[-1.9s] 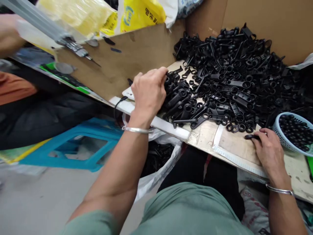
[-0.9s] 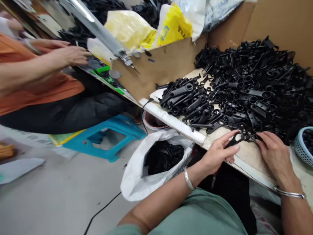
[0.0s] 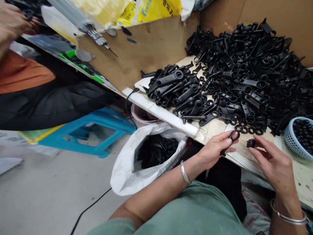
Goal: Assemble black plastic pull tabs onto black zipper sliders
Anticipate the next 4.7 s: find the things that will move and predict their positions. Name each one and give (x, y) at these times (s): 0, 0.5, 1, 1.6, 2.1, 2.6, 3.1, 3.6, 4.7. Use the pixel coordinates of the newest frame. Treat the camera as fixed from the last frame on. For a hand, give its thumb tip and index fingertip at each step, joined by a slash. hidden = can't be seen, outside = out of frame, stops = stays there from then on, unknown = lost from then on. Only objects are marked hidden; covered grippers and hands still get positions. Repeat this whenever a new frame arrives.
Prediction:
black plastic pull tab: (230, 142) (233, 139) (241, 148) (190, 89) hidden hidden hidden hidden hidden
small black plastic ring: (251, 143) (236, 137) (243, 147) hidden hidden hidden hidden hidden hidden
black plastic pull tab: hidden hidden hidden hidden (247, 113) (235, 130) (217, 133) (221, 136) (231, 138)
small black plastic ring: hidden hidden hidden hidden hidden hidden (253, 139) (245, 143) (236, 135)
left hand: (237, 140)/(239, 133) (236, 144)/(242, 133) (242, 155)/(247, 143) (188, 95)/(191, 79) (179, 72)/(174, 52) (232, 137)/(238, 133) (223, 133)/(225, 129) (229, 142)/(230, 128) (235, 148)/(243, 132)
right hand: (249, 148)/(250, 136) (238, 142)/(236, 132) (245, 154)/(244, 143) (239, 122)/(238, 116) (247, 118)/(249, 111) (247, 130)/(245, 125) (251, 141)/(250, 135) (244, 148)/(244, 140) (237, 139)/(235, 132)

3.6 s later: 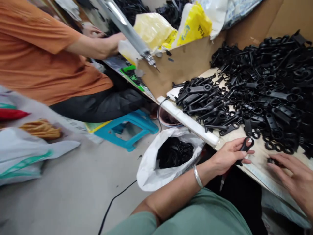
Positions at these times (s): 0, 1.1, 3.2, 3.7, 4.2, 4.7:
black plastic pull tab: (245, 149) (256, 153) hidden hidden hidden hidden
small black plastic ring: (271, 161) (262, 150) hidden hidden hidden hidden
black plastic pull tab: hidden hidden (249, 125) (246, 136) (251, 144) (254, 151)
left hand: (255, 157)/(254, 142) (261, 165)/(271, 148) (198, 68)/(198, 71) (240, 138)/(245, 135) (263, 151)/(259, 147) (266, 163)/(264, 150)
right hand: (271, 166)/(269, 157) (262, 155)/(262, 147) (248, 130)/(252, 124) (249, 140)/(246, 138) (271, 151)/(266, 146) (271, 152)/(264, 144)

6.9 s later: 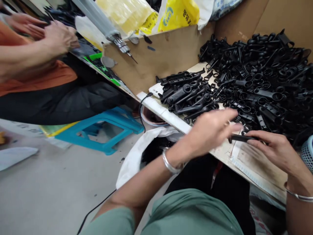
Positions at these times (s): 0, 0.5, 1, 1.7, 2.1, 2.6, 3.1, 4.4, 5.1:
black plastic pull tab: (243, 138) (225, 141) (228, 147) (232, 147) (233, 148) (241, 156) (201, 91) hidden hidden
small black plastic ring: hidden hidden (247, 152) (239, 142) (238, 143) (244, 155) hidden hidden hidden
small black plastic ring: hidden hidden hidden hidden hidden (237, 128) (237, 128) (266, 146) (282, 159)
left hand: (236, 118)/(236, 114) (234, 147)/(232, 137) (236, 160)/(234, 140) (239, 160)/(241, 139) (235, 160)/(243, 139) (239, 160)/(247, 155) (202, 104)/(208, 95) (224, 121)/(226, 117) (257, 110)/(262, 110)
right hand: (249, 139)/(245, 134) (234, 117)/(232, 115) (252, 151)/(243, 147) (242, 149)/(240, 140) (239, 150)/(235, 140) (242, 157)/(238, 148) (238, 131)/(237, 126) (267, 148)/(267, 140) (278, 161)/(278, 150)

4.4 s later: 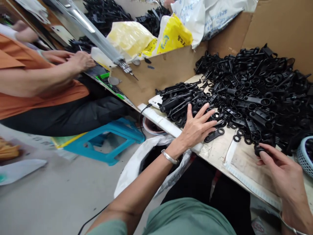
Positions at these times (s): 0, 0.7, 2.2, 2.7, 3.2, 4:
small black plastic ring: (259, 150) (274, 162) hidden hidden hidden hidden
black plastic pull tab: hidden (249, 110) hidden hidden (240, 164) hidden
left hand: (215, 127)/(218, 123) (244, 115)/(250, 114) (248, 174)/(259, 152) unknown
right hand: (259, 151)/(260, 144) (270, 165)/(271, 153) unknown

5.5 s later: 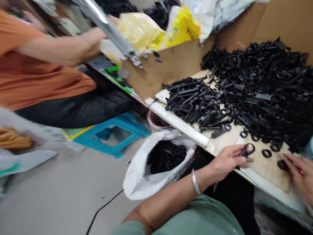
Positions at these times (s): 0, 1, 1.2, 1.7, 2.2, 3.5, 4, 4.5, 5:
black plastic pull tab: (245, 153) (250, 156) (253, 154) (254, 157) hidden hidden hidden hidden hidden
small black plastic ring: hidden hidden hidden hidden hidden (267, 153) (276, 166) (284, 168) (294, 169)
left hand: (255, 163)/(254, 149) (251, 166)/(261, 150) (253, 165)/(259, 152) (253, 166)/(262, 155) (201, 120)/(193, 99) (200, 101)/(201, 93) (250, 122)/(250, 125) (248, 122)/(257, 120) (260, 125)/(262, 119)

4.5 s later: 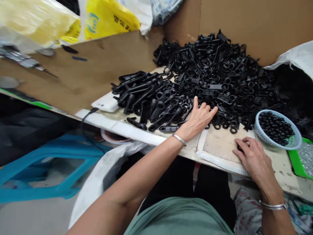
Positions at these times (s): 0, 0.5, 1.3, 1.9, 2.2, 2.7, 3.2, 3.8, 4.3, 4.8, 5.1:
small black plastic ring: (240, 146) (246, 145) (218, 138) (221, 141) (215, 147) (201, 145) hidden hidden hidden hidden hidden
black plastic pull tab: hidden (209, 123) (213, 139) (218, 142) (212, 149) (199, 147) (152, 101) hidden hidden hidden hidden
small black plastic ring: hidden hidden hidden hidden hidden (199, 128) (204, 125) (219, 138) (234, 142) (235, 140) (218, 135)
black plastic pull tab: hidden hidden hidden hidden hidden hidden hidden hidden hidden (213, 123) (213, 135)
left hand: (207, 113)/(216, 109) (210, 114)/(214, 108) (219, 153)/(227, 132) (215, 158)/(223, 135) (216, 158)/(215, 140) (196, 150)/(197, 132) (150, 107)/(149, 96) (160, 112)/(168, 97) (221, 114)/(222, 116) (217, 129)/(221, 127) (220, 141)/(227, 129)
right hand: (236, 149)/(235, 142) (243, 149)/(241, 139) (218, 141)/(218, 131) (217, 145)/(219, 136) (223, 155)/(221, 145) (204, 144)/(201, 143) (206, 128)/(206, 123) (221, 142)/(218, 136) (231, 143)/(230, 138) (237, 145)/(236, 137) (221, 139)/(221, 128)

